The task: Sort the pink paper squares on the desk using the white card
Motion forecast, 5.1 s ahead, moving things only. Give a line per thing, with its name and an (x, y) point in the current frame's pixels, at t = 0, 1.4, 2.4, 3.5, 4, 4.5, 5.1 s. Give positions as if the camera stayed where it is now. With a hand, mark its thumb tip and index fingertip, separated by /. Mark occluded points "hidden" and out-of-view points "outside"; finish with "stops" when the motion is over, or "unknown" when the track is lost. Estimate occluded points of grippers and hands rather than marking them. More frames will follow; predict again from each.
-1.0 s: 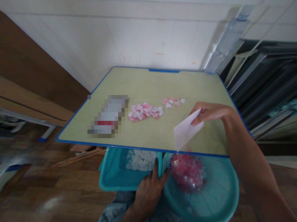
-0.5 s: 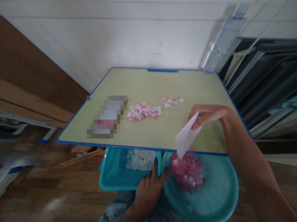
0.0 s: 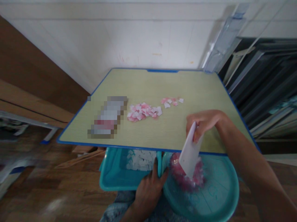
white card: (190, 152) (185, 99) (185, 111) (186, 109) (185, 113) (181, 116) (177, 112)
right hand: (198, 145)/(195, 143) (187, 99)/(188, 99) (188, 110)/(190, 111) (188, 109)/(192, 110) (187, 112)/(193, 113) (186, 115)/(186, 115) (180, 112)/(183, 113)

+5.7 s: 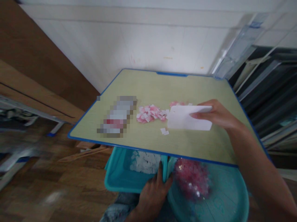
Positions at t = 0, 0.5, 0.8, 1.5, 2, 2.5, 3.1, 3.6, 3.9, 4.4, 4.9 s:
white card: (190, 118) (188, 118) (181, 125) (188, 118) (184, 122) (189, 119) (182, 119) (191, 124) (193, 119) (192, 123) (190, 127)
translucent pink square: hidden hidden hidden (163, 134) (163, 134) (166, 132) (170, 135) (174, 138) (177, 139) (177, 139) (178, 142)
right hand: (193, 117)/(195, 118) (191, 119)/(195, 121) (185, 125)/(188, 128) (193, 120)/(192, 119) (186, 121)/(188, 123) (192, 118)/(195, 120) (186, 119)/(187, 120) (196, 124)/(195, 125) (199, 121)/(200, 122) (197, 123)/(195, 123) (196, 127)/(193, 127)

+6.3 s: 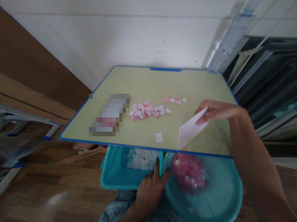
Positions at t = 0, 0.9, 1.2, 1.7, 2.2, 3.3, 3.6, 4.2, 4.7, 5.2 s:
white card: (193, 128) (201, 128) (200, 135) (181, 124) (167, 117) (161, 131) (160, 131) (180, 104) (180, 109) (179, 114)
white paper square: (159, 138) (159, 138) (159, 138) (159, 138) (150, 131) (138, 147) (139, 148) hidden hidden hidden
right hand: (200, 125)/(198, 126) (207, 124)/(208, 124) (206, 130)/(204, 129) (186, 124)/(187, 123) (172, 116)/(174, 116) (165, 129)/(165, 129) (164, 129)/(163, 128) (184, 105)/(184, 105) (184, 109)/(190, 112) (183, 114)/(190, 117)

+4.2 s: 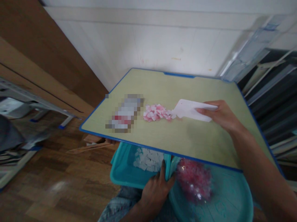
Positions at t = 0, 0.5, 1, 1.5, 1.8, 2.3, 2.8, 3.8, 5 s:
white card: (194, 110) (194, 115) (192, 120) (200, 119) (200, 123) (188, 122) (176, 135) (185, 126) (199, 122)
white paper square: hidden (169, 129) (169, 129) (169, 129) (169, 129) (159, 139) (151, 149) hidden hidden
white paper square: hidden hidden hidden (176, 130) (176, 135) (161, 138) (155, 150) hidden hidden
right hand: (198, 112)/(197, 112) (198, 116)/(203, 119) (196, 120)/(203, 124) (203, 118)/(206, 120) (202, 122)/(202, 123) (191, 121)/(193, 122) (180, 135)/(185, 135) (190, 126)/(190, 126) (203, 124)/(196, 122)

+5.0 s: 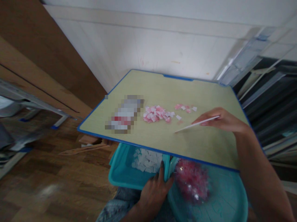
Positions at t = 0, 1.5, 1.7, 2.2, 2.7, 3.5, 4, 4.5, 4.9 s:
white card: (197, 124) (200, 117) (205, 126) (196, 119) (192, 118) (180, 133) (203, 143) (212, 123) (207, 122)
translucent pink square: (176, 134) (183, 127) (189, 139) stops
translucent pink square: hidden hidden hidden (165, 125) (199, 157) stops
right hand: (201, 125)/(194, 124) (207, 120)/(203, 118) (211, 125)/(207, 124) (198, 121)/(191, 118) (194, 122)/(187, 120) (187, 133)/(180, 132) (209, 137)/(205, 141) (219, 124)/(214, 123) (212, 124)/(205, 118)

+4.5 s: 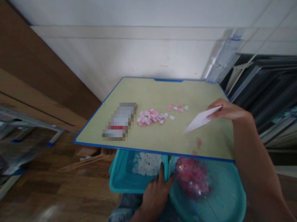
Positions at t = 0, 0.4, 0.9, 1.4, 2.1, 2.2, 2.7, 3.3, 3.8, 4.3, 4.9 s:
white card: (202, 119) (198, 119) (204, 141) (214, 154) (213, 129) (205, 124) (212, 165) (221, 124) (191, 108) (188, 119) (165, 134)
white paper square: (172, 117) (172, 117) (172, 117) (172, 117) (172, 117) (172, 117) (172, 117) (172, 117) (172, 117) (169, 129) (147, 144)
translucent pink square: (199, 142) (199, 142) (202, 159) hidden hidden hidden hidden hidden hidden hidden hidden
right hand: (208, 119)/(204, 119) (203, 120)/(197, 115) (211, 142)/(208, 140) (220, 160)/(212, 155) (219, 133)/(217, 128) (214, 128)/(213, 125) (225, 175)/(211, 164) (226, 129)/(231, 123) (196, 108)/(194, 106) (193, 118)/(192, 117) (171, 132)/(173, 134)

